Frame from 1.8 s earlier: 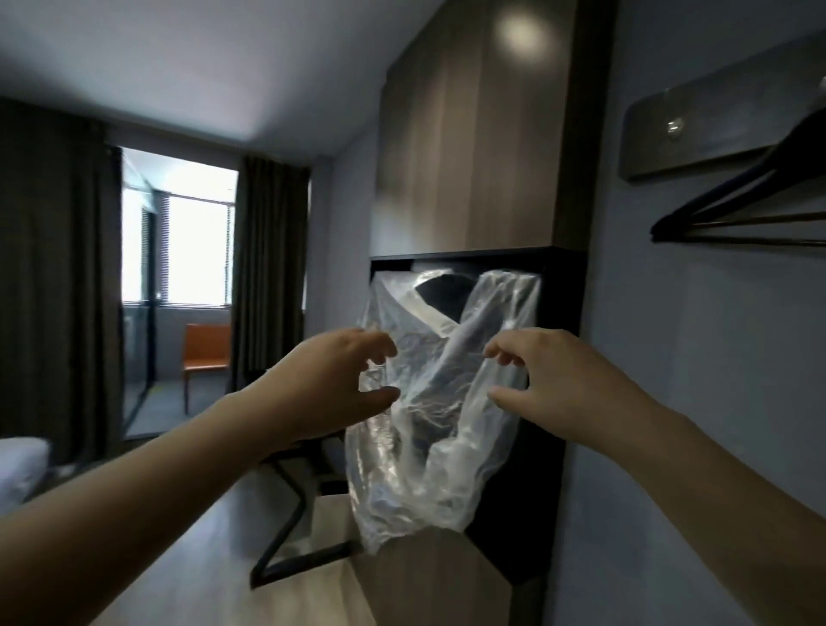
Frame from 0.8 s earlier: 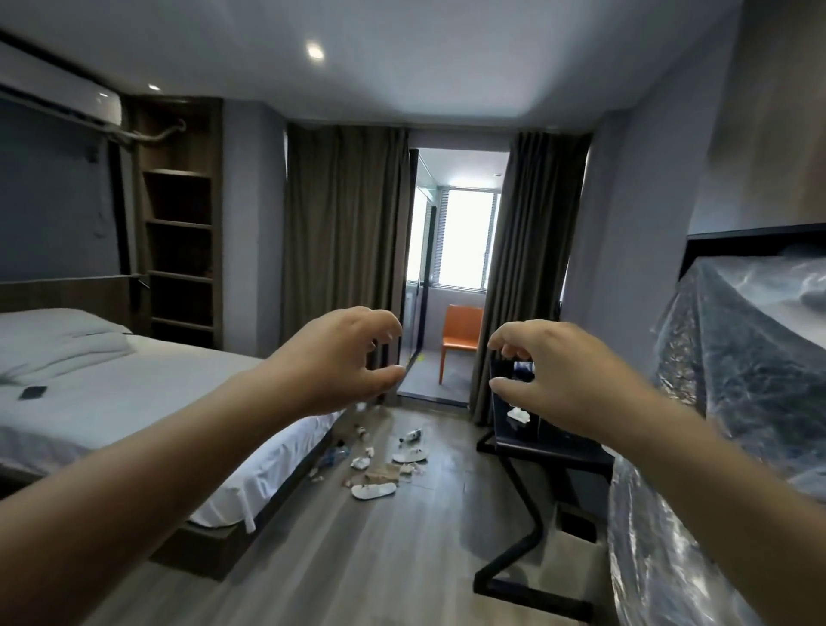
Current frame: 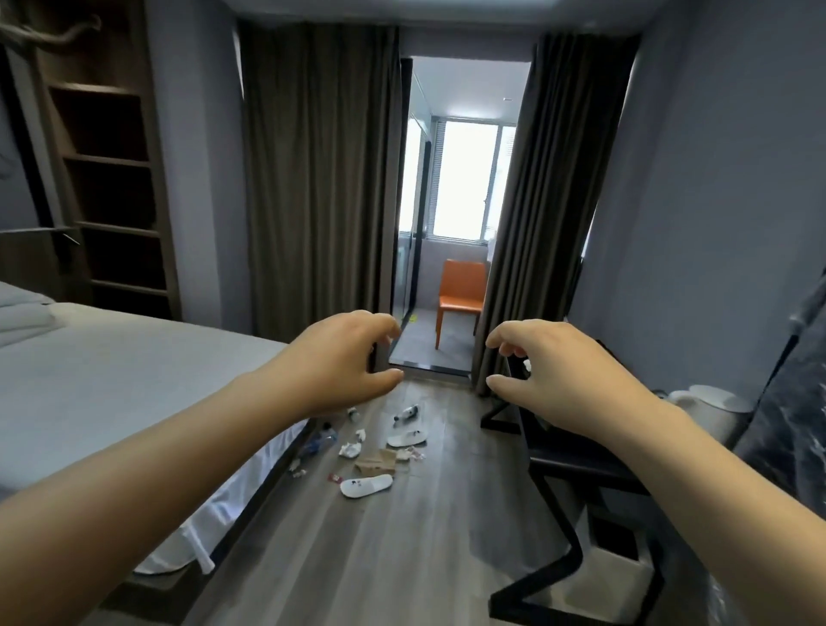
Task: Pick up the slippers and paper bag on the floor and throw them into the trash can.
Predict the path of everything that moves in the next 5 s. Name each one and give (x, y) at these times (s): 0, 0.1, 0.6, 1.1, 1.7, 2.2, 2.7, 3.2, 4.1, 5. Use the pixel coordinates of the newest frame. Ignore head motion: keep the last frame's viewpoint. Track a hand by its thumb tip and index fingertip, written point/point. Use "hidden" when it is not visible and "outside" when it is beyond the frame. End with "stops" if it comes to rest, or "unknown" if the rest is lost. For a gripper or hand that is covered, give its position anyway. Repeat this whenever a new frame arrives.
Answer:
red sauce packet: (336, 478) (336, 478) (336, 478) (336, 478) (336, 478) (336, 478) (336, 478) (336, 478) (337, 478) (317, 476)
left hand: (409, 369)/(406, 330) (410, 357)/(409, 325) (423, 319)/(420, 307) (406, 322)/(403, 314) (378, 322)/(376, 319) (374, 335)/(371, 334) (362, 377)/(358, 378) (346, 436)/(343, 437) (340, 477)/(336, 471) (319, 472)/(305, 456)
right hand: (483, 372)/(481, 337) (474, 362)/(471, 330) (467, 319)/(463, 307) (441, 323)/(438, 314) (411, 322)/(409, 320) (405, 332)/(405, 333) (390, 369)/(390, 370) (369, 426)/(368, 425) (359, 456)/(355, 454) (356, 457)/(354, 458)

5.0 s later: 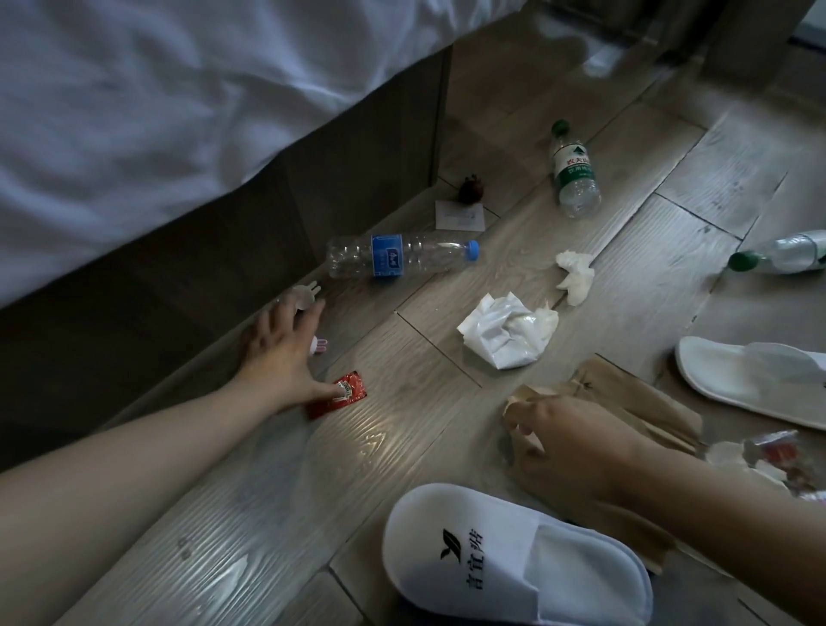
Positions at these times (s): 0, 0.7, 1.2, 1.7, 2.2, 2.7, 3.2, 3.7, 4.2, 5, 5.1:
white slipper with black logo: (516, 561) (516, 561) (516, 561) (516, 561) (516, 561) (516, 561) (516, 561) (516, 561) (495, 563) (488, 522) (496, 500)
red sauce packet: (338, 392) (343, 383) (356, 375) (356, 394) (356, 413) (456, 370) (471, 390) (473, 400) (461, 404) (449, 409) (449, 408)
small white rabbit figure: (315, 346) (333, 361) (367, 372) (382, 367) (379, 370) (495, 331) (497, 334) (498, 337) (488, 346) hidden hidden
small white rabbit figure: (302, 297) (315, 328) (342, 340) (359, 328) (361, 331) (487, 283) (482, 302) hidden hidden hidden hidden
left hand: (346, 389)/(321, 298) (346, 394)/(332, 352) (367, 386)/(353, 372) (392, 378)/(375, 357) (391, 381)/(380, 367) (510, 343)/(498, 319) (513, 347)/(502, 325) (528, 375)/(506, 318) (500, 373)/(496, 334) (490, 379)/(490, 338) (491, 380)/(490, 338)
right hand: (513, 440)/(504, 423) (507, 446)/(497, 424) (521, 451)/(514, 423) (540, 457)/(525, 418) (554, 462)/(537, 419) (602, 477)/(605, 420) (636, 509)/(661, 395) (581, 589)/(581, 435) (527, 547)/(541, 427) (499, 575)/(527, 458) (504, 552)/(534, 452)

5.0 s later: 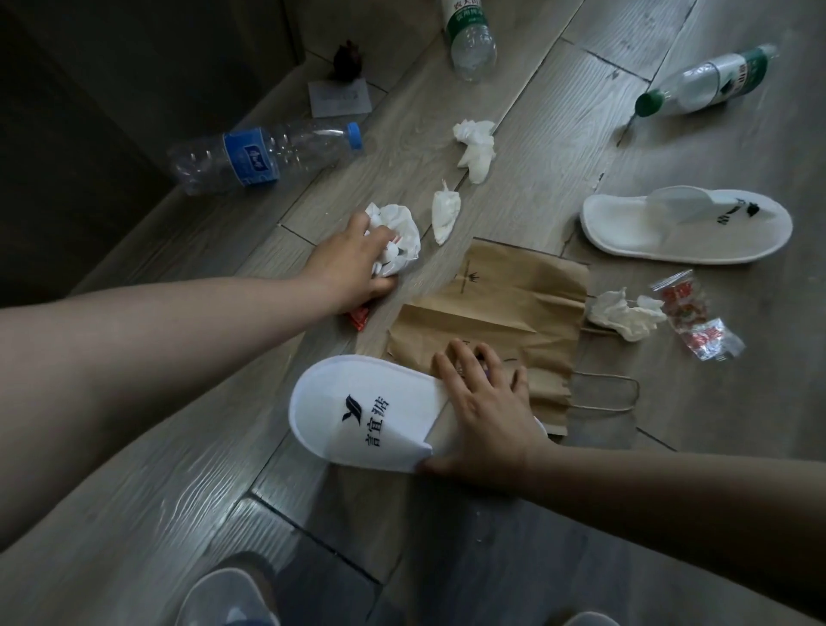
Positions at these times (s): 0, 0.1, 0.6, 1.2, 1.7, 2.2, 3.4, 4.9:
white slipper with black logo: (407, 416) (412, 394) (436, 359) (446, 327) (463, 302) (477, 283) (487, 270) (584, 208)
brown paper bag: (497, 329) (497, 329) (497, 329) (528, 283) (551, 258) (558, 252) (550, 324) (554, 271)
crumpled white tissue: (394, 236) (394, 236) (391, 234) (370, 202) (369, 211) (369, 204) (371, 205) (417, 238)
red sauce packet: (359, 318) (358, 317) (351, 298) (343, 275) (344, 283) (351, 278) (355, 279) (411, 297)
left hand: (395, 278)/(389, 234) (395, 278)/(388, 233) (394, 271)/(387, 234) (382, 229)/(369, 196) (384, 236)/(371, 207) (388, 226)/(372, 202) (390, 227)/(369, 215) (430, 232)/(428, 236)
right hand: (416, 459)/(437, 348) (419, 438)/(443, 341) (443, 398)/(475, 310) (452, 363)/(484, 311) (469, 341)/(518, 220) (484, 317)/(526, 224) (490, 307)/(521, 224) (557, 231)/(583, 229)

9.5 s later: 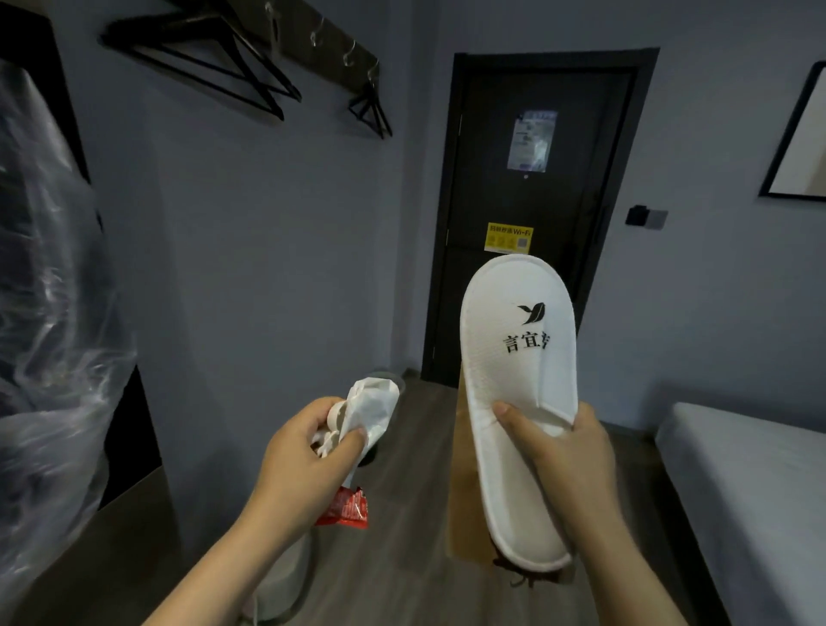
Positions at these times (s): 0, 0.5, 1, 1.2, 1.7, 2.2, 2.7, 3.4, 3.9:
white slipper with black logo: (519, 398) (464, 330) (447, 310) (443, 302) (423, 304) (402, 313) (403, 348) (404, 377) (398, 379)
brown paper bag: (467, 484) (437, 365) (429, 330) (430, 320) (420, 316) (399, 316) (404, 349) (403, 377) (399, 378)
crumpled white tissue: (368, 412) (361, 346) (368, 323) (374, 317) (372, 320) (363, 340) (363, 379) (358, 407) (367, 409)
red sauce packet: (345, 509) (357, 373) (368, 333) (378, 322) (380, 316) (366, 333) (369, 368) (369, 398) hidden
left hand: (364, 430)/(363, 431) (361, 343)/(363, 342) (369, 316)/(372, 311) (378, 309)/(381, 304) (380, 304)/(376, 309) (364, 326)/(362, 324) (368, 363)/(364, 362) (360, 394)/(353, 397) (357, 392)/(350, 396)
right hand: (500, 409)/(538, 400) (454, 334)/(474, 332) (438, 311)/(457, 314) (437, 302)/(452, 305) (419, 305)/(430, 305) (398, 313)/(410, 313) (399, 346)/(410, 349) (400, 377)/(410, 378) (394, 377)/(405, 379)

